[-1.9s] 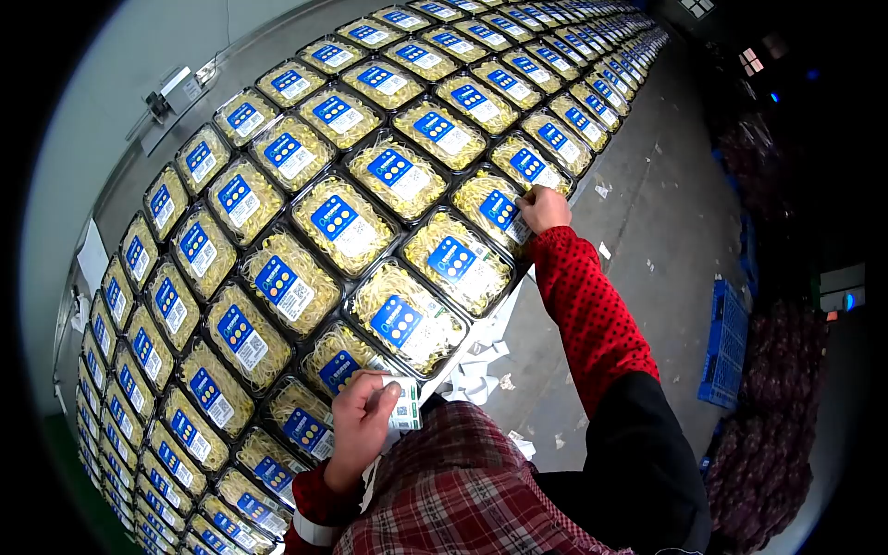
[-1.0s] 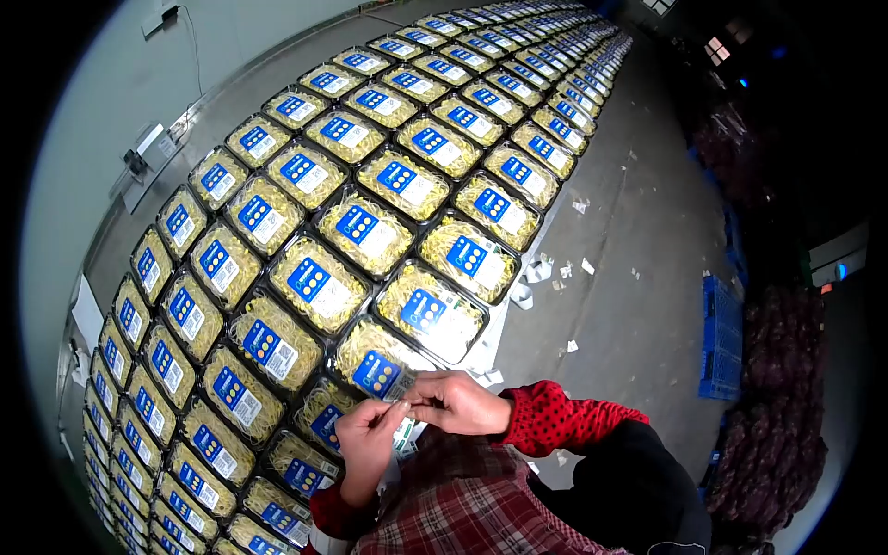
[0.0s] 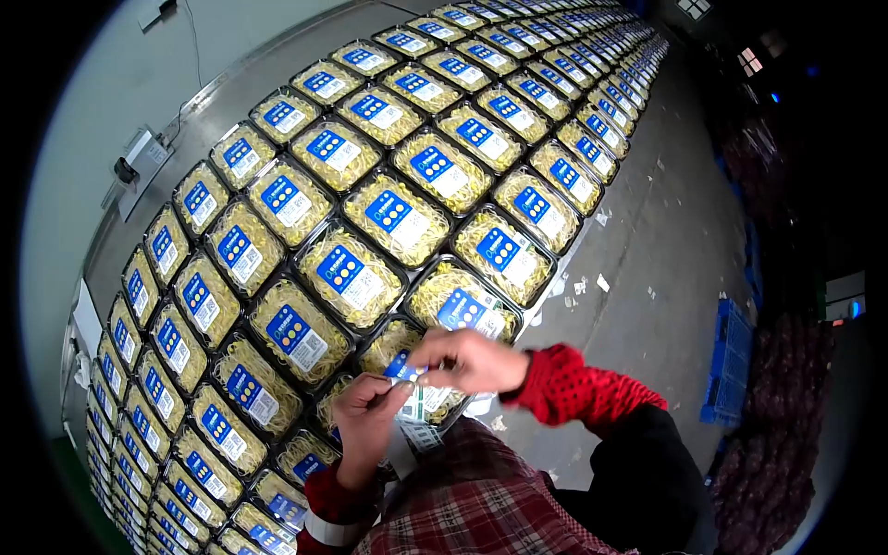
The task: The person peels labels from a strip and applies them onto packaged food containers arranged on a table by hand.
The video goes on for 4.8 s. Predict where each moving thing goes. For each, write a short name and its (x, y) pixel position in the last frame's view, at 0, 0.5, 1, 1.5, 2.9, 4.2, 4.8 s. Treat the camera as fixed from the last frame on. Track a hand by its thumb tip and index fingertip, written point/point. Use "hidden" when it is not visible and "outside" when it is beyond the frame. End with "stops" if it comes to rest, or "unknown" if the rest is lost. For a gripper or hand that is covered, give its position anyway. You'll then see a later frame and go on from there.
white label strip: (415, 427) (440, 395) (405, 383) (398, 394) (388, 424) (365, 471) (336, 492)
small QR label: hidden hidden hidden hidden hidden (295, 422) (291, 371)
left hand: (400, 388)/(395, 393) (413, 385)/(410, 385) (367, 372)/(365, 370) (369, 373)/(366, 366) (386, 410)/(383, 410) (350, 455)/(349, 459) (315, 474)/(314, 475)
right hand: (430, 367)/(421, 359) (445, 249)/(443, 247) (453, 164)/(466, 154) (380, 365)/(373, 352) (368, 374)/(366, 371) (319, 398)/(319, 397) (298, 368)/(301, 351)

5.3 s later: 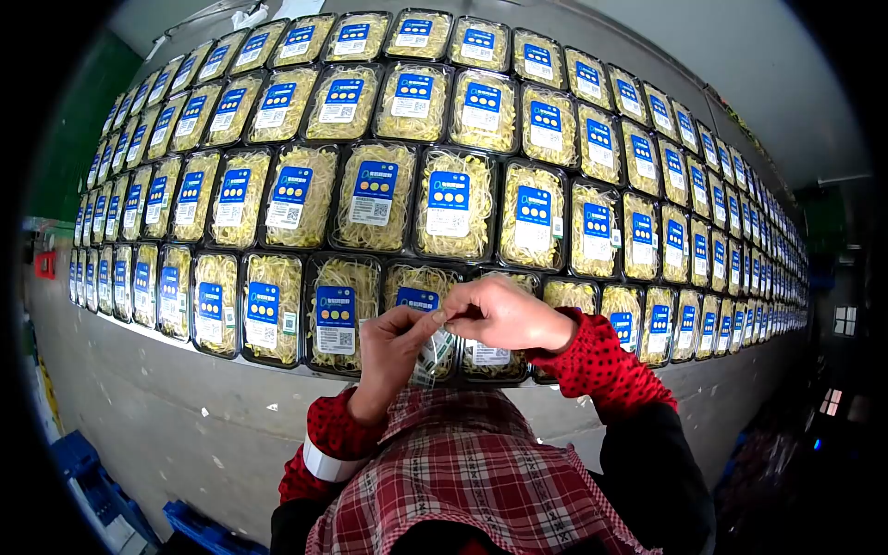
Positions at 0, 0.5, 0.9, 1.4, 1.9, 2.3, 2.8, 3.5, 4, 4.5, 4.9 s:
white label strip: (431, 355) (244, 389) (318, 352) (174, 354) (209, 329) (219, 343) (166, 310) (166, 300) (148, 297) (145, 292) (127, 287)
small QR label: hidden (482, 213) (439, 206) hidden hidden hidden hidden hidden hidden hidden hidden
small QR label: hidden hidden hidden hidden hidden hidden hidden (232, 194) (213, 193) (213, 193) hidden
small QR label: hidden hidden hidden hidden hidden hidden hidden hidden (156, 266) (201, 204) (193, 204)
left hand: (437, 317)/(434, 326) (245, 354)/(243, 349) (322, 329)/(317, 329) (174, 333)/(167, 331) (210, 307)/(210, 304) (212, 320)/(211, 325) (166, 282)/(167, 283) (166, 284)/(165, 282) (157, 273)/(158, 271) (146, 272)/(146, 274) (132, 261)/(133, 258)
right hand: (459, 328)/(453, 320) (482, 211)/(493, 212) (332, 321)/(325, 314) (402, 195)/(407, 201) (268, 261)/(274, 255) (272, 240)/(272, 241) (246, 225)/(254, 217) (249, 195)/(257, 198) (155, 260)/(155, 257) (198, 204)/(206, 203) (132, 249)/(133, 246)

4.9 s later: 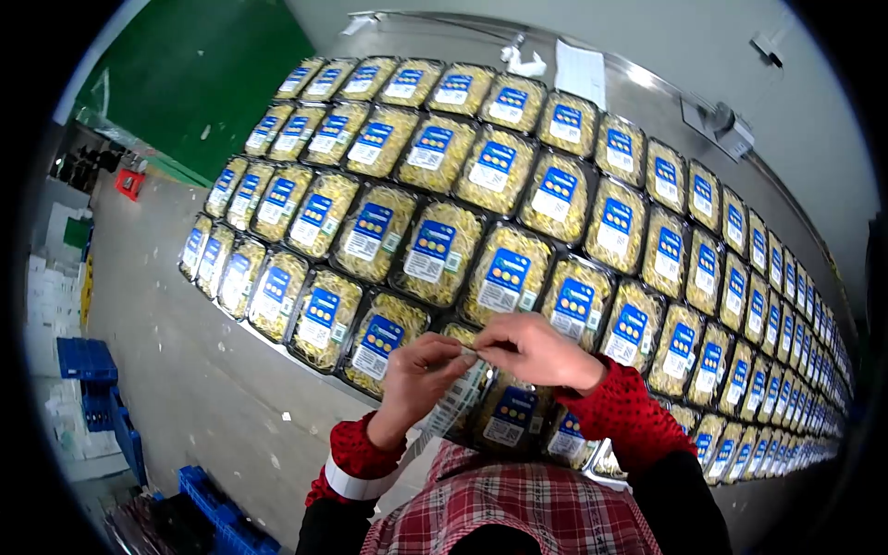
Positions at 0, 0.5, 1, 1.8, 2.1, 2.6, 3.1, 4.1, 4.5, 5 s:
white label strip: (458, 395) (434, 378) (400, 345) (384, 351) (343, 349) (299, 326) (307, 309) (419, 347) (480, 345) (539, 346)
small QR label: hidden hidden hidden hidden hidden (305, 277) (396, 143) hidden hidden hidden
small QR label: hidden hidden hidden hidden hidden hidden hidden (553, 223) (580, 204) hidden
left hand: (468, 361)/(466, 356) (438, 338)/(434, 340) (404, 293)/(402, 294) (385, 315)/(382, 321) (342, 308)/(339, 310) (302, 281)/(304, 285) (314, 275)/(313, 277) (441, 317)/(435, 316) (504, 299)/(499, 296) (559, 314)/(553, 314)
right hand: (487, 352)/(483, 346) (512, 183)/(512, 190) (507, 180)/(521, 184) (451, 154)/(458, 156) (454, 151)/(467, 156) (309, 278)/(310, 274) (399, 140)/(405, 145) (549, 230)/(547, 231) (579, 202)/(593, 205) (589, 313)/(591, 312)

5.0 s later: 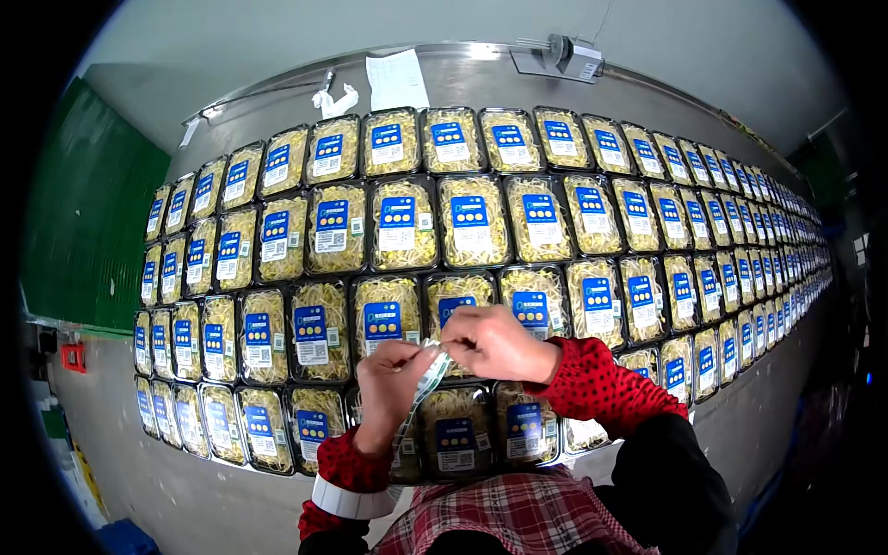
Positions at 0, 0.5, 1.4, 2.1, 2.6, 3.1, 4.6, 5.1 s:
white label strip: (420, 393) (445, 393) (508, 389) (501, 395) (557, 359) (592, 374) (630, 354) (644, 328)
left hand: (429, 353)/(424, 355) (453, 345)/(447, 344) (516, 340)/(511, 341) (512, 337)/(506, 335) (562, 323)/(555, 328) (603, 328)/(594, 333) (635, 316)/(631, 316) (645, 302)/(639, 304)
right hand: (453, 342)/(455, 339) (494, 222)/(510, 220) (566, 213)/(566, 216) (561, 213)/(570, 212) (583, 320)/(580, 317) (615, 212)/(615, 211) (653, 214)/(657, 214) (663, 293)/(661, 289)

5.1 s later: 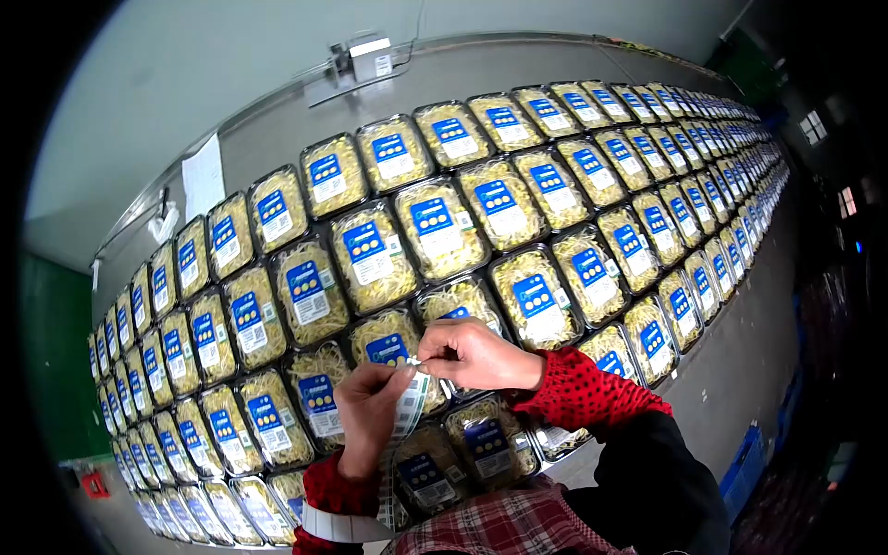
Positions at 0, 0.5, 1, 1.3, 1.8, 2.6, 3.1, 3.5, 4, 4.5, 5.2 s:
white label strip: (405, 413) (419, 420) (444, 404) (449, 415) (443, 400) (467, 381) (387, 382) (275, 517) outside (146, 526) (151, 495)
small QR label: (413, 362) (522, 200) (526, 199) (526, 199) (526, 199) (526, 199) hidden hidden hidden hidden hidden
small QR label: hidden hidden (458, 346) (571, 172) (571, 179) (571, 179) hidden hidden hidden hidden hidden
small QR label: hidden hidden hidden hidden hidden hidden hidden (251, 455) (134, 417) (95, 419) (93, 360)
left hand: (409, 374)/(403, 378) (430, 365)/(425, 365) (450, 360)/(443, 365) (463, 362)/(455, 363) (450, 344)/(447, 338) (478, 348)/(472, 349) (382, 352)/(380, 347) (247, 467)/(252, 468) unknown
right hand: (429, 358)/(429, 351) (522, 198)/(535, 196) (487, 328)/(487, 324) (574, 172)/(580, 177) (483, 295)/(476, 287) (613, 161)/(615, 163) (445, 282)/(431, 275) (248, 458)/(245, 449) (130, 418)/(130, 414) (93, 420)/(94, 418) (91, 362)/(94, 354)

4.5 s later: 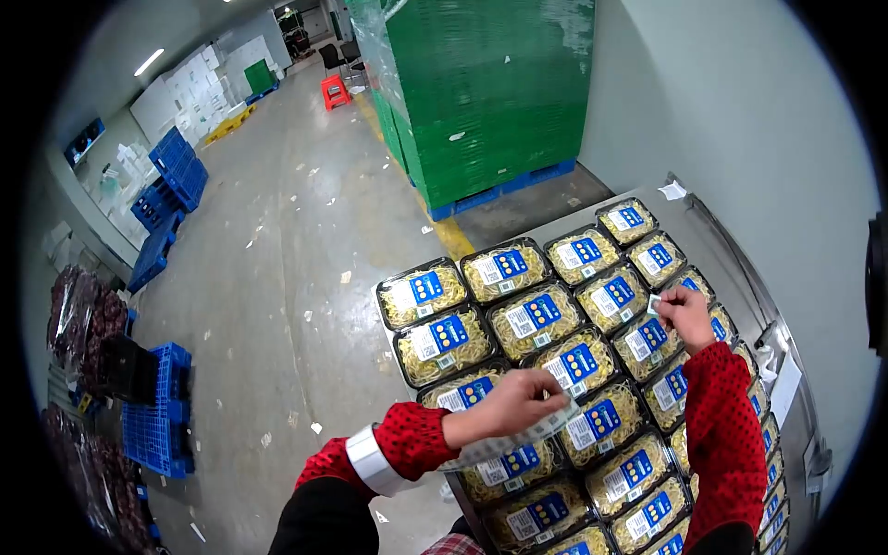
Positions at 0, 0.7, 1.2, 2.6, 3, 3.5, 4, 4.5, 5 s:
white label strip: (513, 438) (535, 404) (522, 387) (565, 387) (589, 397) (592, 414) (619, 423) (628, 440) (643, 452)
small QR label: (653, 304) (637, 228) (638, 233) (638, 233) (638, 233) (638, 233) hidden hidden hidden
small QR label: hidden hidden hidden hidden (638, 363) (697, 310) stops
small QR label: hidden hidden hidden hidden hidden hidden (688, 386) (722, 352) (755, 360)
left hand: (565, 402)/(560, 398) (575, 377)/(570, 380) (568, 341)/(566, 343) (597, 357)/(592, 355) (628, 369)/(621, 370) (625, 386)/(621, 384) (653, 397)/(648, 396) (657, 420)/(657, 415) (679, 432)/(677, 427)
right hand: (657, 304)/(659, 306) (638, 227)/(643, 230) (611, 260)/(613, 258) (664, 272)/(673, 274) (643, 367)/(641, 363) (697, 310)/(701, 315) (665, 401)/(663, 396) (721, 351)/(723, 357) (693, 434)/(692, 429)

